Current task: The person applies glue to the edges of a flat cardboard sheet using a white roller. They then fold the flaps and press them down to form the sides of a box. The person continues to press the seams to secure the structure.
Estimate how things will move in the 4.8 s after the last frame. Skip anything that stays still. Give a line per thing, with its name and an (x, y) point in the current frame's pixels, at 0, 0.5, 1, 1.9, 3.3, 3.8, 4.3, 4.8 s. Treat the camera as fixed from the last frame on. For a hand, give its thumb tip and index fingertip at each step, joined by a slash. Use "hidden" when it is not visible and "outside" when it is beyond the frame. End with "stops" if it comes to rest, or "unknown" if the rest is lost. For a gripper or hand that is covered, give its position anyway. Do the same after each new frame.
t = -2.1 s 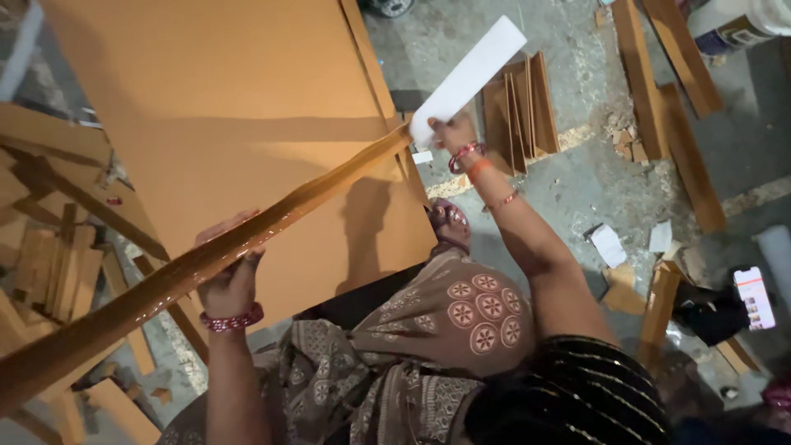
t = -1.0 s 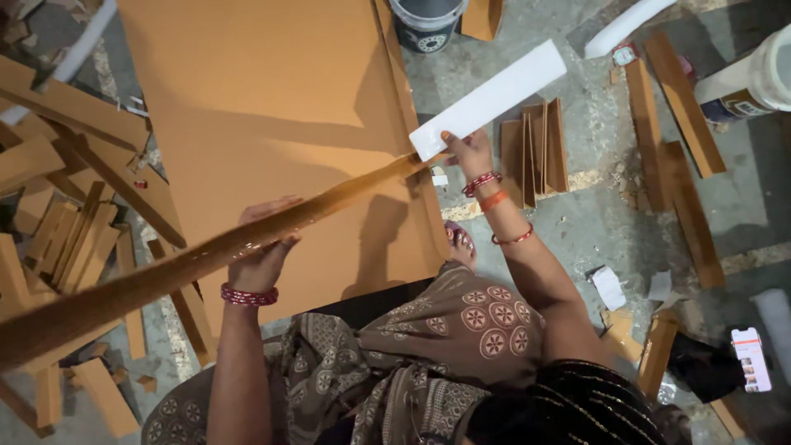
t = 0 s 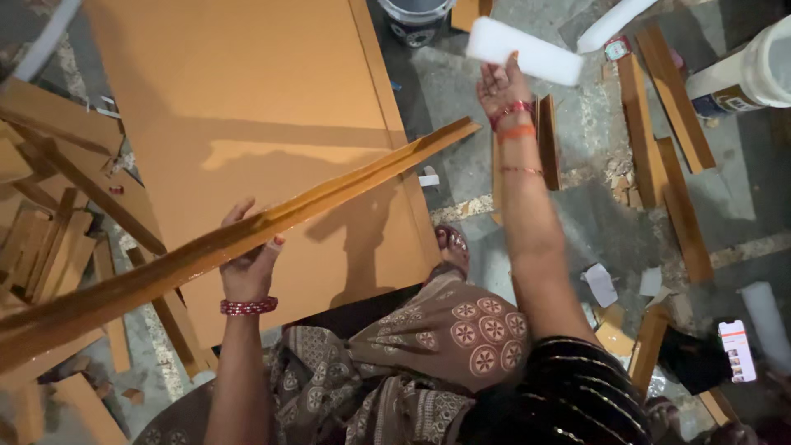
white foam strip: (525, 52) (467, 44) (465, 38) hidden (409, 138) stops
long cardboard edge strip: (253, 231) (271, 233) (266, 226) (132, 198) (187, 227) (214, 239) (257, 221) (294, 179)
left hand: (280, 238)/(249, 207) (295, 238)/(275, 211) (296, 224)/(277, 203) (200, 193)/(190, 182) (215, 156)/(184, 139) (235, 178)/(209, 155) (245, 188)/(243, 162) (292, 215)/(310, 217)
right hand: (519, 55)/(498, 62) (472, 39)/(451, 38) (466, 61)/(458, 72) unknown

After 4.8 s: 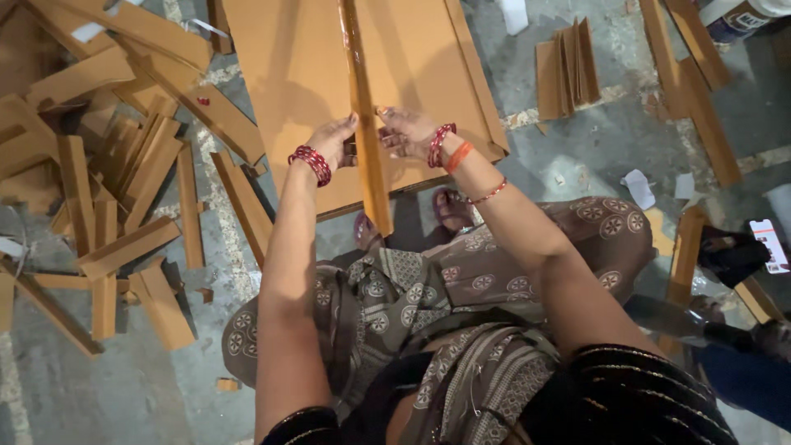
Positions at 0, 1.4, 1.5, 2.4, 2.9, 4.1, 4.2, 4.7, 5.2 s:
long cardboard edge strip: (357, 77) (322, 72) (321, 76) (281, 82) (195, 93) (221, 90) (223, 94) (236, 110) (242, 121)
left hand: (353, 113)/(366, 122) (315, 144)/(324, 146) (315, 145)/(325, 148) (308, 155)/(305, 152) (244, 170)/(221, 159) (255, 157)/(238, 153) (255, 158)/(247, 154) (256, 159)/(245, 156) (264, 180)/(258, 173)
right hand: (383, 111)/(372, 112) (477, 142)/(481, 133) (471, 144)/(478, 135) (466, 151)/(482, 128) (462, 151)/(487, 125) (463, 159)/(487, 131) (463, 160)/(487, 130) (462, 157)/(483, 132) (459, 151)/(485, 123)

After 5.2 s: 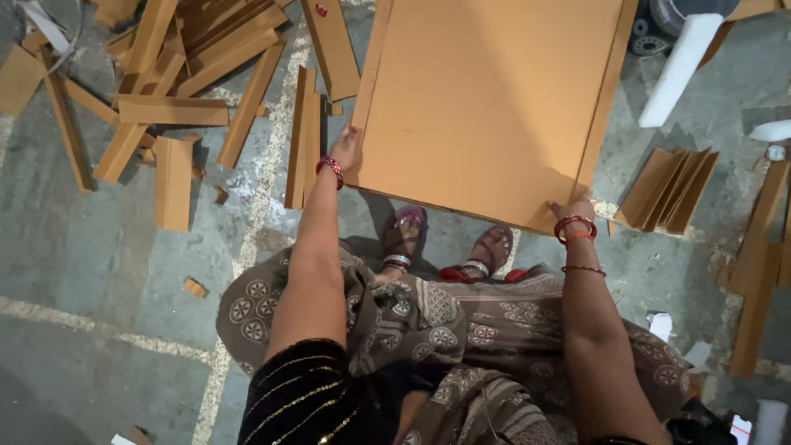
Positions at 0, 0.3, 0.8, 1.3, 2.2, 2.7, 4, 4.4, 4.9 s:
long cardboard edge strip: (372, 56) (373, 45) (385, 7) outside outside outside outside outside outside
left hand: (359, 122)/(354, 111) (358, 131)/(354, 112) (366, 130)/(354, 124) (364, 122)/(353, 123) (364, 132)/(343, 117) (354, 100)/(343, 111) (360, 62)/(352, 90) (353, 67)/(345, 87) (329, 115)/(328, 115)
right hand: (545, 199)/(584, 189) (545, 202)/(585, 189) (569, 185)/(584, 186) (591, 190)/(588, 192) (593, 183)/(580, 188) (602, 163)/(589, 163) (600, 124)/(587, 127) (586, 130)/(591, 129) (584, 171)/(581, 169)

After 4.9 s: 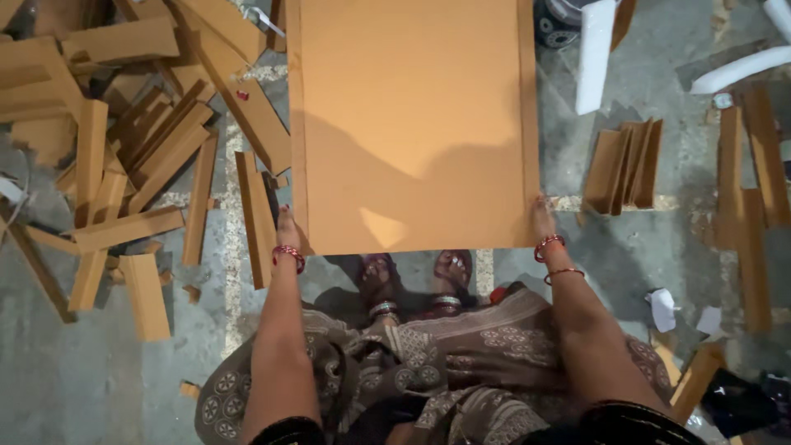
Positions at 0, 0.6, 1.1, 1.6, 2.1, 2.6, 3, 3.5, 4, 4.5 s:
long cardboard edge strip: (295, 80) (297, 88) (287, 82) (281, 69) (288, 52) (287, 42) (293, 39) outside (279, 10) outside
left hand: (284, 202)/(285, 201) (287, 212)/(291, 217) (287, 171)/(290, 188) (284, 153)/(290, 179) (293, 123)/(272, 112) (295, 53)/(270, 33) (306, 77)/(285, 52) (296, 18)/outside outside outside
right hand: (536, 187)/(535, 184) (525, 190)/(531, 186) (531, 169)/(523, 183) (528, 143)/(519, 149) (538, 123)/(554, 109) (546, 66)/(566, 36) (536, 70)/(554, 40) (558, 3)/outside outside/(561, 2) outside

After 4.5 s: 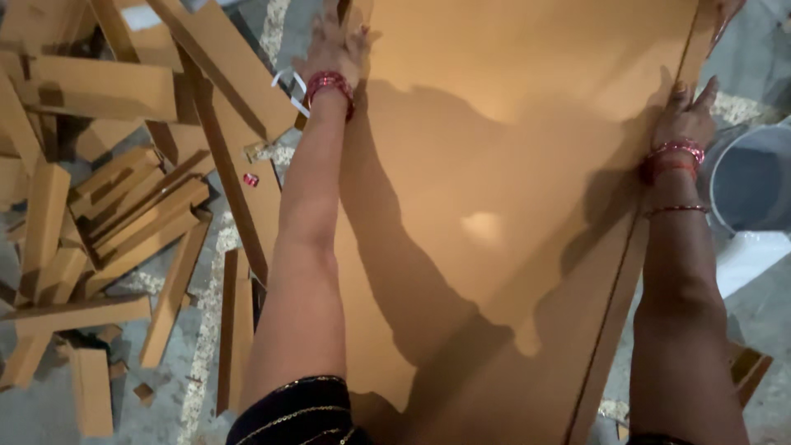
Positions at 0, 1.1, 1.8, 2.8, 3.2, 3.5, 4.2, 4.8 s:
long cardboard edge strip: (349, 37) (307, 185) (334, 144) (303, 133) (331, 119) (312, 157) (310, 118) (327, 112)
left hand: (357, 34)/(328, 4) (382, 287)/(367, 250) (333, 224)/(312, 188) (294, 259)/(297, 263) (300, 250)/(302, 268) (275, 271)/(281, 281) (279, 273)/(285, 272) (320, 255)/(304, 251)
right hand: (683, 82)/(721, 78) (558, 293)/(597, 279) (607, 227)/(634, 201) (586, 288)/(571, 298) (587, 283)/(569, 289) (607, 302)/(601, 301) (593, 308)/(576, 306) (589, 287)/(579, 281)

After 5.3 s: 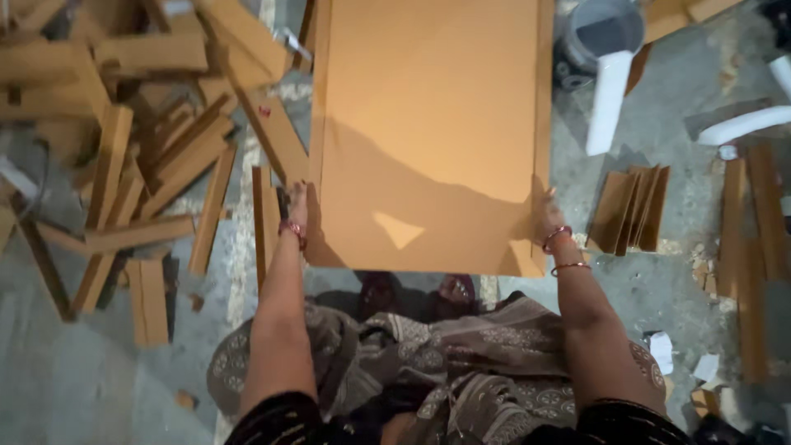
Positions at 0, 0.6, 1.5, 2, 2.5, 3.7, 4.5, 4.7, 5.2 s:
long cardboard edge strip: (319, 93) (315, 110) (313, 120) (317, 97) (310, 97) (318, 86) (314, 82) (316, 79) (318, 77)
left hand: (300, 174)/(298, 176) (304, 168)/(310, 194) (316, 190)/(311, 189) (317, 196)/(314, 198) (303, 193)/(299, 201) (303, 208)/(304, 202) (308, 195)/(311, 202) (309, 194)/(311, 202) (306, 189)/(293, 182)
right hand: (529, 191)/(537, 177) (526, 174)/(534, 168) (528, 185)/(525, 182) (526, 192)/(532, 204) (551, 196)/(534, 183) (534, 198)/(548, 200) (527, 192)/(533, 189) (533, 186)/(526, 195) (534, 187)/(535, 191)

